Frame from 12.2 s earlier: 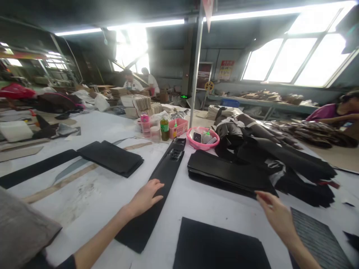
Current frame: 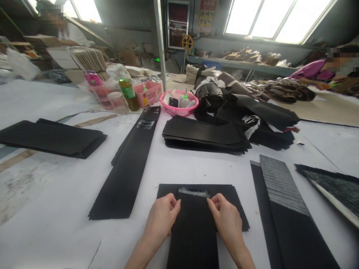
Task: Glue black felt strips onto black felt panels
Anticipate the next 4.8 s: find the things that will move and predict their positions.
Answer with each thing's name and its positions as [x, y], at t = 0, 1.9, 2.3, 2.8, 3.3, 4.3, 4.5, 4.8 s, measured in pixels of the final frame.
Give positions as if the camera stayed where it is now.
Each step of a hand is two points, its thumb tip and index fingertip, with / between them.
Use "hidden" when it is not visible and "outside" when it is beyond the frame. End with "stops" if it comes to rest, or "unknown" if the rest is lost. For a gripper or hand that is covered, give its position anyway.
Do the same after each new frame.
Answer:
black felt strip: [194, 233] [189, 223] [194, 246] [193, 248] [193, 250] stops
left hand: [179, 199]/[175, 211] [178, 203]/[176, 204] [177, 203]/[174, 208] [177, 204]/[176, 201] [185, 207]/[191, 202] [188, 196]/[192, 194] stops

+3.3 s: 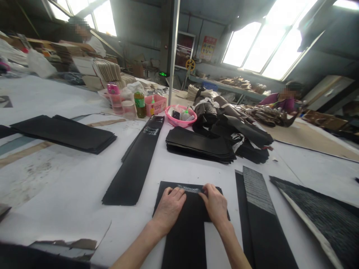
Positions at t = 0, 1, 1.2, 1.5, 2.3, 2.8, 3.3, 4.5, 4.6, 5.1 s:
left hand: [182, 200]/[187, 196] [185, 192]/[188, 190] [185, 192]/[189, 190] [185, 191]/[189, 188] [185, 194]/[190, 190] [185, 195]/[192, 189] [185, 195]/[193, 189] [180, 191]/[183, 190] [180, 191]/[183, 189] [175, 191]/[181, 187]
right hand: [201, 193]/[202, 192] [195, 190]/[193, 190] [195, 190]/[191, 191] [193, 190]/[192, 194] [194, 193]/[191, 193] [197, 194]/[194, 194] [202, 195]/[199, 196] [194, 194]/[185, 187] stops

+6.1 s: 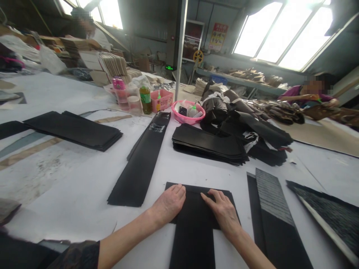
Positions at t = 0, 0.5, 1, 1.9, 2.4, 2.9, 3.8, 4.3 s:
black felt strip: [193, 234] [193, 238] [189, 244] [195, 265] [270, 247] [224, 146] [209, 140] [209, 140]
left hand: [180, 197]/[188, 193] [178, 196]/[184, 194] [179, 197]/[183, 192] [191, 210]/[193, 209] [178, 256]/[191, 220] [174, 143]/[171, 139] [129, 210]/[133, 188] [120, 203]/[127, 199]
right hand: [214, 202]/[202, 194] [217, 201]/[212, 199] [198, 199]/[199, 200] [212, 216]/[206, 206] outside [286, 140]/[283, 138] [212, 184]/[208, 184] [168, 208]/[161, 200]

